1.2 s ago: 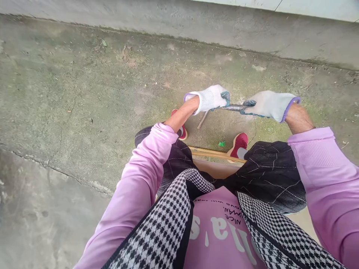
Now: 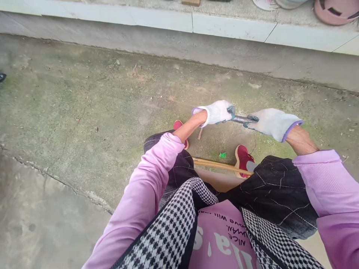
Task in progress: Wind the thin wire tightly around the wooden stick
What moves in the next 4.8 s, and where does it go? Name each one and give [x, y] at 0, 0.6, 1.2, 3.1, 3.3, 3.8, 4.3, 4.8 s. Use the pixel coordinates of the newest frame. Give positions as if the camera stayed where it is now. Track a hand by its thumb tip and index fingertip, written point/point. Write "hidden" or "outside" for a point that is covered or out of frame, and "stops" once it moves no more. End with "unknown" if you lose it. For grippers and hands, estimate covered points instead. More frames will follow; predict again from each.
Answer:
thick wooden stick wound with silver wire: [241, 120] [244, 99] [237, 98] [243, 104] [247, 94] [259, 82] [239, 119] [240, 97]
thin rod spool of wire: [201, 132] hidden hidden hidden hidden hidden hidden [212, 120]
left hand: [229, 120]/[231, 122] [239, 105]/[242, 105] [236, 104]/[235, 104] [235, 109]/[236, 109] [241, 107]/[238, 106] [229, 113]/[233, 115] [225, 118]/[226, 120] [230, 107]/[230, 110]
right hand: [245, 125]/[249, 127] [243, 107]/[245, 108] [236, 106]/[240, 108] [245, 115]/[249, 115] [240, 108]/[243, 107] [245, 104]/[249, 100] [238, 128]/[246, 123] [235, 116]/[235, 113]

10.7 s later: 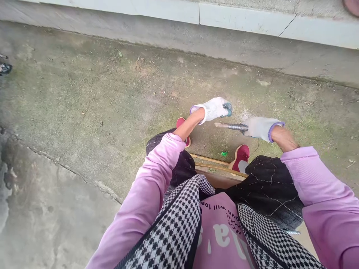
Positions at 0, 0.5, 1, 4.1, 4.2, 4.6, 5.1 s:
thick wooden stick wound with silver wire: [238, 127] [247, 104] [242, 119] [243, 113] [246, 103] [242, 117] [244, 105]
left hand: [225, 114]/[228, 117] [228, 115]/[234, 115] [229, 121]/[232, 122] unknown
right hand: [242, 136]/[247, 132] [238, 125]/[238, 121] [247, 125]/[249, 125] [245, 122]/[247, 122] [243, 118]/[243, 117] [240, 133]/[238, 130] [242, 120]/[242, 119]

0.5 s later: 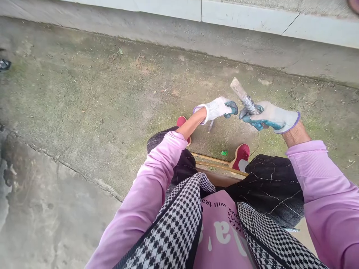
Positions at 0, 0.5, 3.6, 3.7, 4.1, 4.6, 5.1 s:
thick wooden stick wound with silver wire: [248, 103] [243, 118] [245, 112] [248, 102] [243, 116] [246, 104] [236, 126]
right hand: [239, 124]/[240, 120] [248, 124]/[250, 124] [246, 121]/[248, 121] [244, 117]/[244, 116] [241, 132]/[239, 129] [243, 119]/[244, 118] [240, 141]/[240, 136]

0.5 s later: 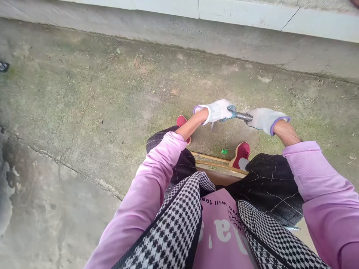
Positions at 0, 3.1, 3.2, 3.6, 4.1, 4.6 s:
thick wooden stick wound with silver wire: [242, 116] [244, 110] [247, 100] [243, 114] [245, 102] [235, 124]
right hand: [247, 123]/[250, 122] [246, 119]/[247, 119] [244, 115]/[244, 114] [241, 130]/[239, 127] [242, 118]/[243, 116] [239, 139]/[240, 134]

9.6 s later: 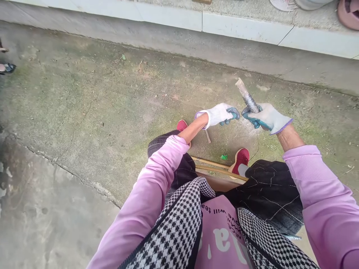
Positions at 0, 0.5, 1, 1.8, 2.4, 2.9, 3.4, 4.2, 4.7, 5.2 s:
thick wooden stick wound with silver wire: hidden hidden [247, 106] [249, 90] [224, 90] [211, 106] [216, 136] [222, 154] [203, 139] [222, 138]
thin rod spool of wire: [208, 135] [206, 135] [204, 135] [204, 135] [205, 131] [209, 140] [217, 156] [218, 152] [219, 150] [225, 148]

